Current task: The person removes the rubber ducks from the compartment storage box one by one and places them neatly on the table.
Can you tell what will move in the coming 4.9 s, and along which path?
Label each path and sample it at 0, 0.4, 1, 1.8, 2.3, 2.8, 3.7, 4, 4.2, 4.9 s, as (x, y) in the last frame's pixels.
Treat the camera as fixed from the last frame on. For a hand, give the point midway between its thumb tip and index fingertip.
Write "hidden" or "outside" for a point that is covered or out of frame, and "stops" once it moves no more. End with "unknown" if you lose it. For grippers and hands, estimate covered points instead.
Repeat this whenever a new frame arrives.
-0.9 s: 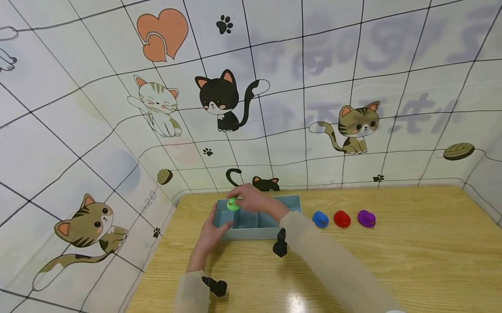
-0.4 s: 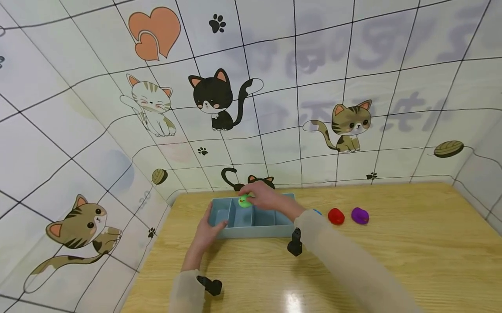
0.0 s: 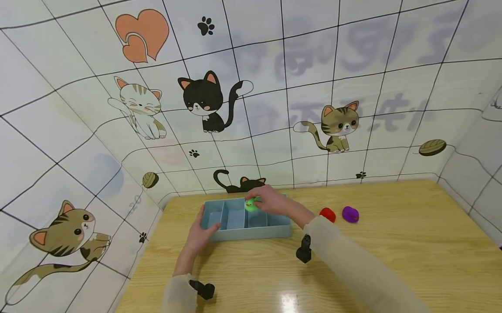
green rubber duck: (252, 205) (270, 204) (292, 205) (335, 204) (363, 207) (371, 213) stops
right hand: (252, 202) (271, 201) (294, 202) (339, 202) (368, 206) (376, 212) (375, 210) (375, 213) stops

